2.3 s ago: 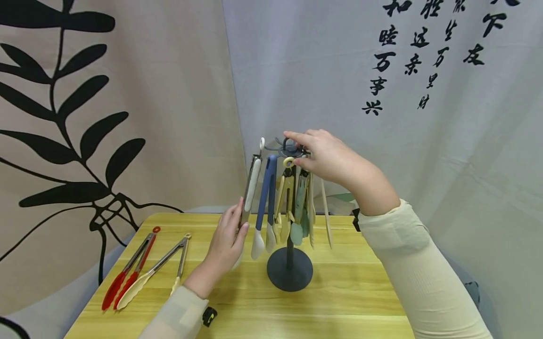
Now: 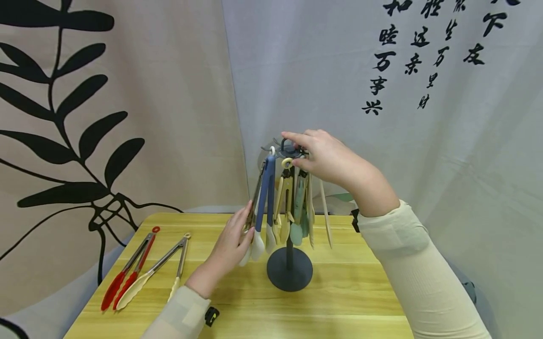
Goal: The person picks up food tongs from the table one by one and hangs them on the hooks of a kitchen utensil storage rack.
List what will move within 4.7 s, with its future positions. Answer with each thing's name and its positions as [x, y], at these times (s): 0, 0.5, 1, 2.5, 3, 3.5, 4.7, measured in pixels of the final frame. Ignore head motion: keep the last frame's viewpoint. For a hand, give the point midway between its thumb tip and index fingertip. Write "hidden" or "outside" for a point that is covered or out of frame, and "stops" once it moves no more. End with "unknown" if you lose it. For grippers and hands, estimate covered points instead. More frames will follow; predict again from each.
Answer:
left hand: [248, 214] [249, 217] [250, 220] [230, 225] [218, 231] [206, 240] [180, 255]

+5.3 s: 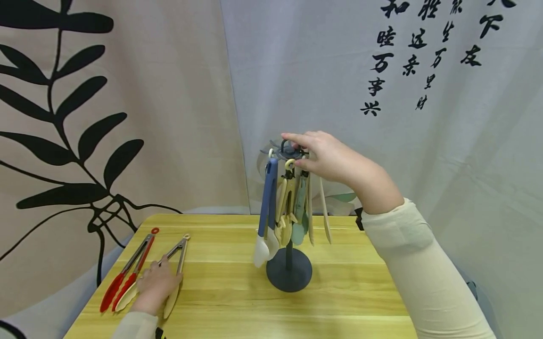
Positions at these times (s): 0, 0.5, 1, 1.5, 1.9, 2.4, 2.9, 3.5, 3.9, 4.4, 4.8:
cream and steel tongs: [166, 268] [166, 268] [168, 268] [168, 268] [168, 267] [169, 267] [169, 266] [173, 256] [176, 254] [182, 250] [189, 248]
left hand: [170, 264] [167, 267] [168, 266] [168, 267] [169, 267] [169, 268] [169, 268] [174, 255] [177, 252] [182, 248] [188, 246]
right hand: [283, 151] [286, 151] [284, 152] [287, 152] [295, 150] stops

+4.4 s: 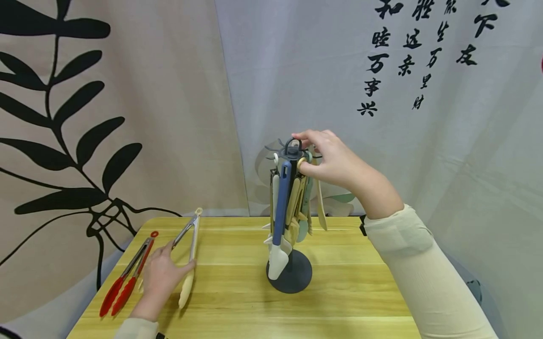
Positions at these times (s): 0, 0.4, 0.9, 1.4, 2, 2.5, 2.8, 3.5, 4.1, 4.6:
cream and steel tongs: [180, 253] [187, 251] [198, 244] [203, 240] [207, 236] [212, 232] [214, 230] [221, 226] [222, 226] [227, 221]
left hand: [180, 250] [186, 249] [196, 241] [201, 239] [206, 236] [212, 232] [214, 230] [220, 226] [222, 226] [225, 222]

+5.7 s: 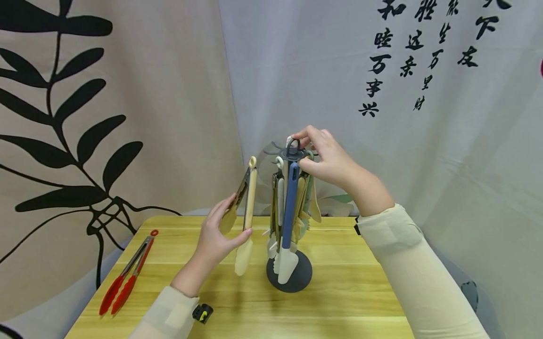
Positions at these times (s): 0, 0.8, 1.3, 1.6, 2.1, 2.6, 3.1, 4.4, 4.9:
cream and steel tongs: [241, 210] [244, 208] [244, 206] [244, 208] [246, 206] [251, 201] [257, 203] [264, 201] [264, 204]
left hand: [239, 212] [241, 210] [242, 209] [242, 209] [243, 208] [247, 204] [252, 204] [259, 202] [253, 206]

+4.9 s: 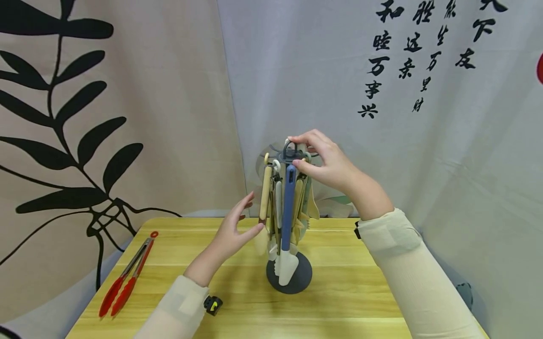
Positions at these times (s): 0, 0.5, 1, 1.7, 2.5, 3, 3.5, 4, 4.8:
left hand: [253, 207] [244, 212] [230, 220] [212, 234] [187, 243] [157, 256] [138, 267] [126, 279] [122, 286]

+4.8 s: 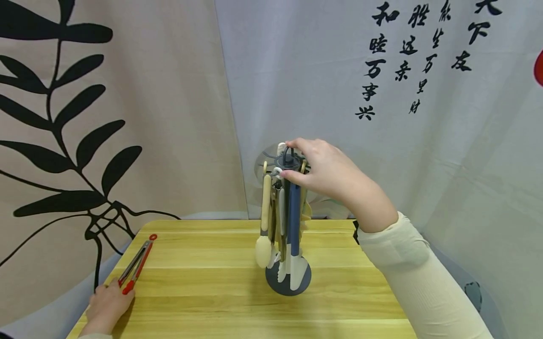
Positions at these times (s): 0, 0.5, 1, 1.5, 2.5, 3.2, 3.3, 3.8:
red and steel tongs: [129, 276] [130, 275] [131, 275] [132, 273] [132, 268] [139, 258] [141, 255] [147, 251]
left hand: [120, 288] [122, 286] [122, 285] [124, 286] [127, 280] [135, 266] [136, 264] [140, 260]

